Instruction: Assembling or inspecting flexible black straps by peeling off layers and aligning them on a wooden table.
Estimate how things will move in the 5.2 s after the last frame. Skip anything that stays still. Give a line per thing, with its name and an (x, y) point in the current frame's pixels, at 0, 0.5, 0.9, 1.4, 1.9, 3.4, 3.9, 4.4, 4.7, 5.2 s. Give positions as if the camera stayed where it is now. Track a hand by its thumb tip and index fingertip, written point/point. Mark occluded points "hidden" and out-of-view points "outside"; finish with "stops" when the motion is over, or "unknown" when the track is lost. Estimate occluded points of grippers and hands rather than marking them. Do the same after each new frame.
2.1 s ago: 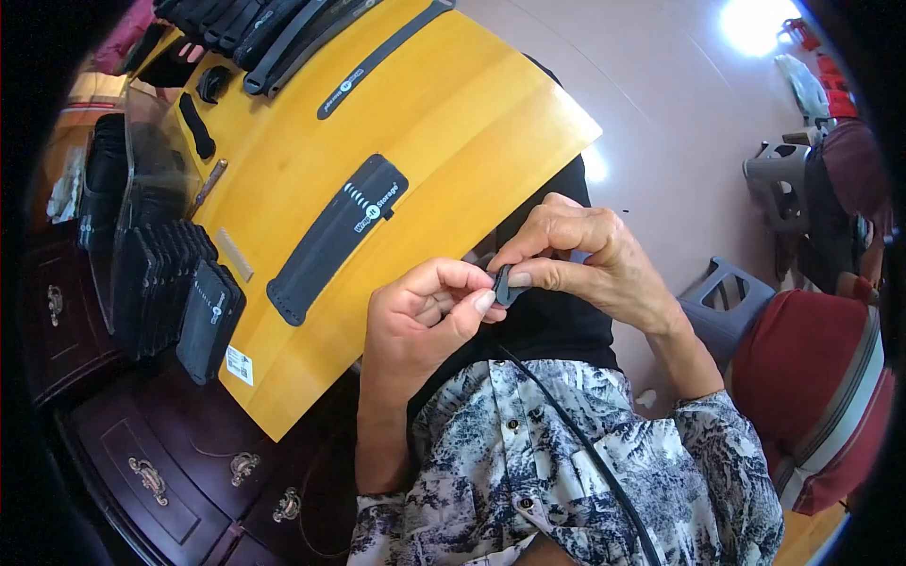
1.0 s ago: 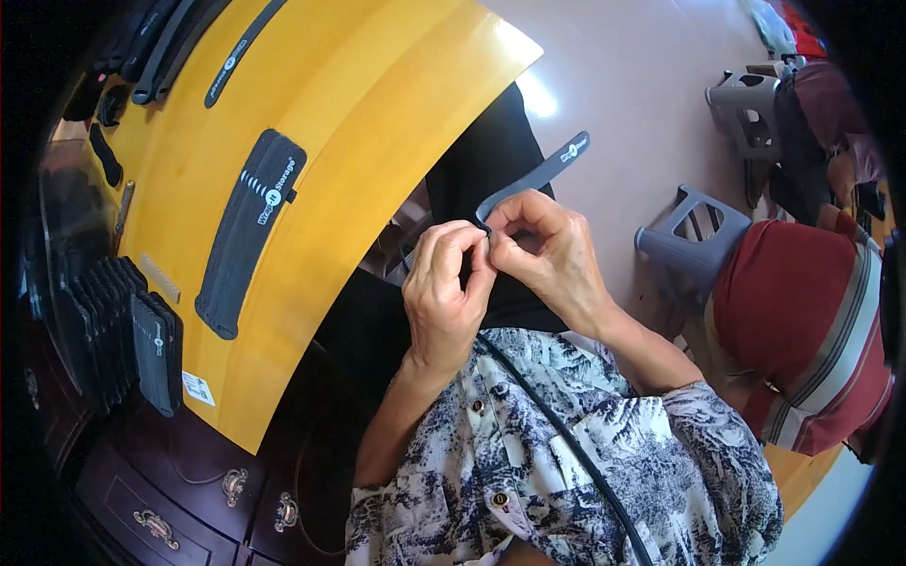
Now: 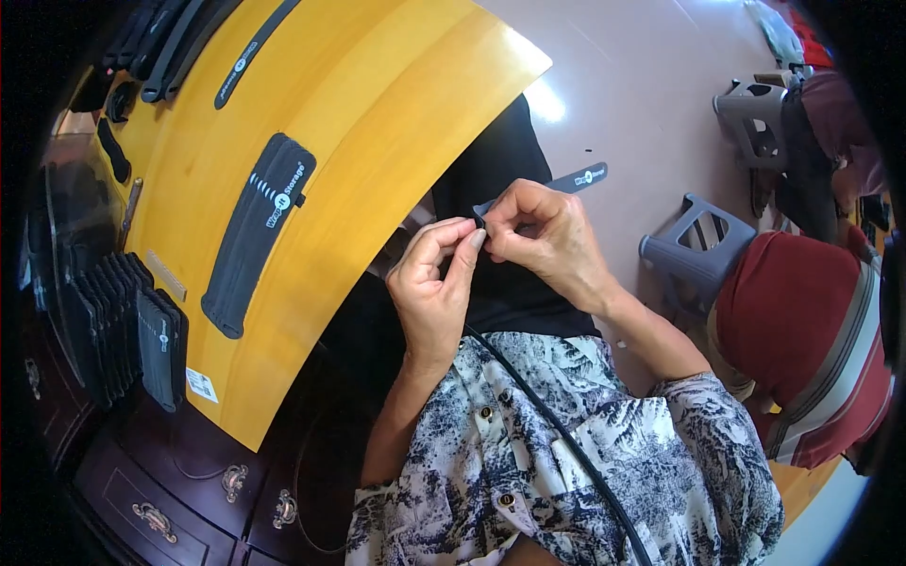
black hook-and-loop strap with white logo: (549, 187) (546, 199) (527, 227) (500, 267) (499, 278) outside outside (726, 25) (686, 39) (218, 383)
black hook-and-loop strap with white logo: (549, 187) (546, 199) (525, 228) (495, 268) (492, 280) (596, 72) outside (347, 16) (326, 19) (308, 25)
left hand: (474, 238)/(465, 222) (470, 230)/(461, 221) (493, 274)/(473, 280) (492, 274)/(485, 294) (487, 269)/(486, 293) (555, 185)/(532, 234) (461, 85)/(446, 151) (286, 90)/(276, 131) (264, 99)/(244, 124) (285, 340)/(250, 317)
right hand: (492, 230)/(499, 230) (478, 226)/(491, 227) (510, 258)/(524, 257) (514, 278)/(530, 286) (505, 286)/(526, 287) outside outside unknown

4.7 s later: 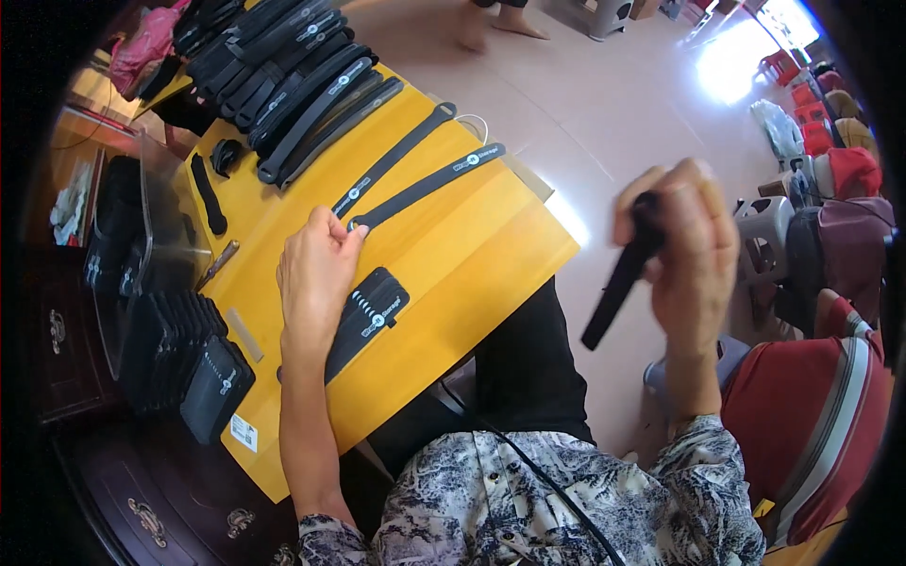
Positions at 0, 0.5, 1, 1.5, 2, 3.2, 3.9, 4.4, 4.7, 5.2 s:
black hook-and-loop strap with white logo: (620, 280) (333, 423) (365, 418) (370, 386) (371, 373) (371, 366) (370, 364) (372, 362) (365, 363) (358, 361)
left hand: (371, 231)/(351, 243) (388, 407)/(357, 388) (326, 443)/(320, 433) (319, 433)/(319, 424) (324, 427)/(316, 421) (323, 416)/(314, 419) (318, 415)/(308, 418) (315, 415)/(309, 418) (308, 414)/(303, 415) (320, 402)/(323, 397)
right hand: (673, 190)/(645, 208) (338, 454)/(351, 422) (437, 393)/(453, 377) (446, 341)/(457, 335) (447, 309)/(458, 306) (449, 297)/(464, 296) (438, 303)/(452, 302) (436, 304)/(453, 305) (431, 296)/(449, 297) (388, 336)/(422, 334)

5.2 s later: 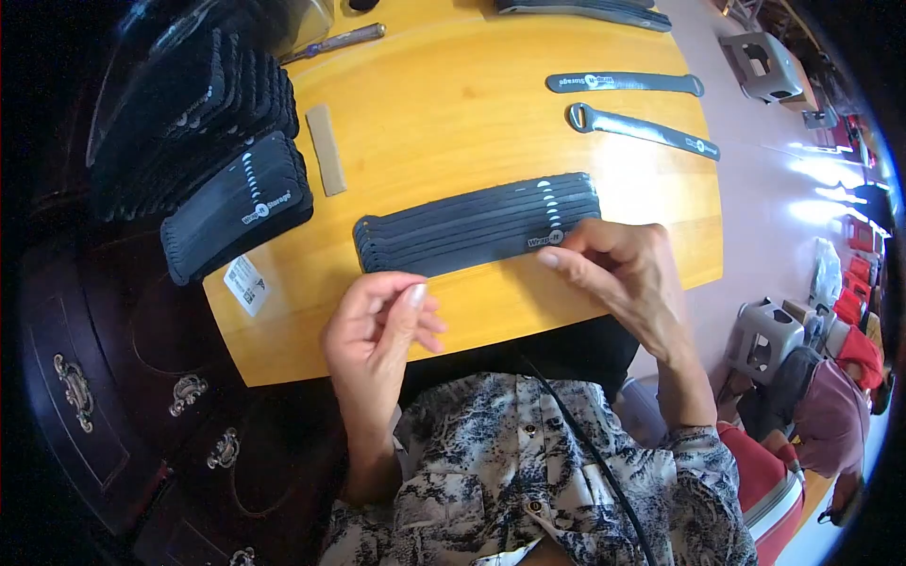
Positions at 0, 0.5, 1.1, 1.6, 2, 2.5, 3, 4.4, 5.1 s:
black hook-and-loop strap with white logo: (646, 132) (646, 132) (632, 168) (505, 310) (477, 288) (485, 270) stops
left hand: (403, 284)/(405, 278) (382, 262)/(401, 258) (504, 303)/(503, 266) (416, 333)/(418, 319) (377, 317)/(378, 296) (382, 298)/(370, 288) (380, 291)/(367, 291) (375, 295)/(361, 297) (374, 292)/(368, 292)
right hand: (553, 250)/(576, 264) (564, 219)/(574, 248) (644, 183)/(649, 171) (564, 312)/(573, 288) (601, 262)/(590, 266) (612, 246)/(617, 250) (611, 245)/(615, 248) (596, 244)/(605, 248) (595, 228)/(607, 232)

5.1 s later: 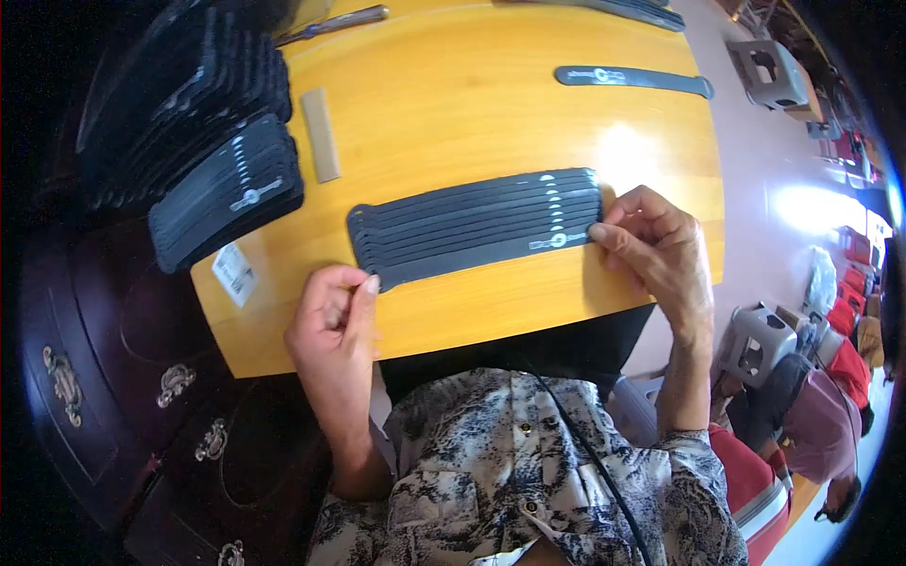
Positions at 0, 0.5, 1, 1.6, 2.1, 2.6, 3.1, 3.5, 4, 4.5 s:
black hook-and-loop strap with white logo: (636, 78) (636, 78) (636, 78) (645, 94) (660, 250) (507, 289) (484, 282) (482, 266) stops
left hand: (365, 283)/(360, 283) (438, 275)/(456, 269) (407, 255)/(447, 247) (355, 241)/(437, 219) (430, 306)/(476, 251) (397, 332)/(403, 311) (373, 310)/(370, 294) (373, 295)/(359, 281) (374, 289)/(358, 285) (375, 284)/(361, 284)
right hand: (597, 223)/(609, 228) (502, 255)/(525, 264) (496, 246)/(511, 268) (636, 92)/(623, 73) (695, 203)/(679, 198) (613, 253)/(607, 249) (608, 267)/(608, 263) (612, 248)/(610, 252) (609, 240)/(611, 246) (610, 238)/(611, 244)

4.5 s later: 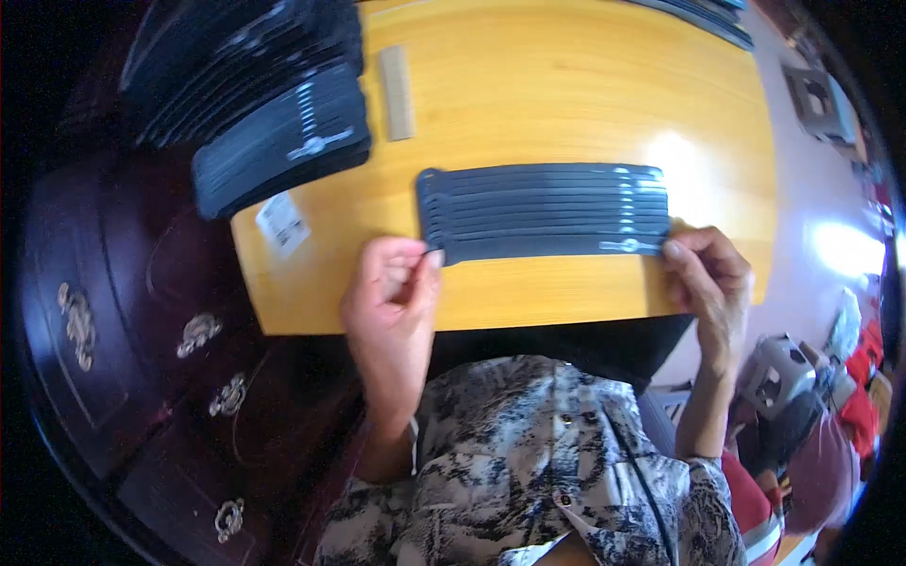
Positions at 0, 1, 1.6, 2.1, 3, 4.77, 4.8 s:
left hand: (429, 257)/(415, 255) (421, 258)/(411, 265) (450, 263)/(461, 257) (429, 229)/(457, 217) (390, 190)/(379, 154) (521, 225)/(512, 150) (520, 222)/(508, 146)
right hand: (669, 241)/(668, 248) (655, 233)/(664, 243) (633, 245)/(632, 265) (579, 258)/(599, 272) (471, 258)/(451, 180) (547, 259)/(537, 174) (546, 248)/(537, 162)

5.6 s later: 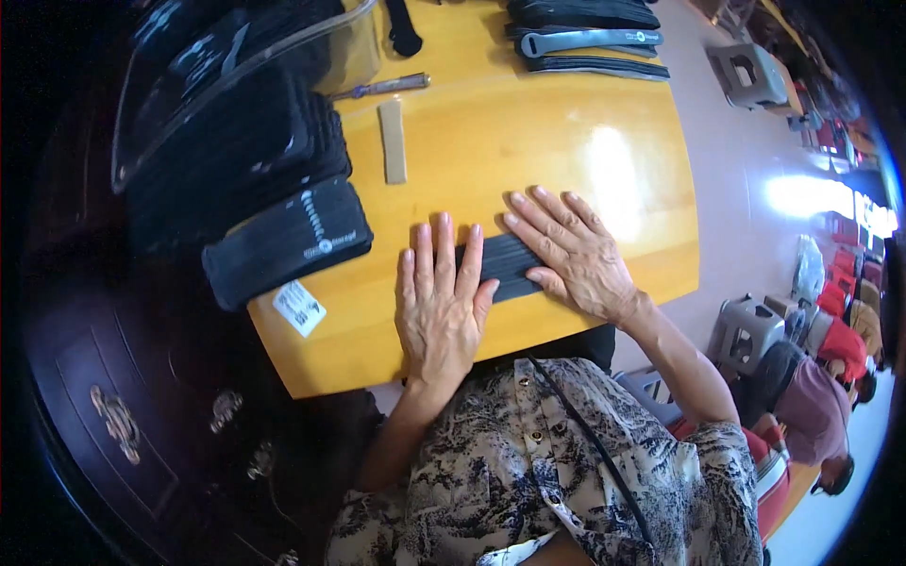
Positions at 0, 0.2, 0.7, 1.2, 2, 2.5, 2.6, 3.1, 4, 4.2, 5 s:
right hand: (524, 278)/(508, 216) (522, 271)/(505, 213) (550, 266)/(548, 207) (550, 277)/(544, 215) (498, 307)/(497, 241) (466, 300)/(468, 228) (493, 281)/(498, 213) (513, 269)/(518, 211) (555, 247)/(575, 214) (562, 237)/(581, 214) (591, 265)/(599, 262)

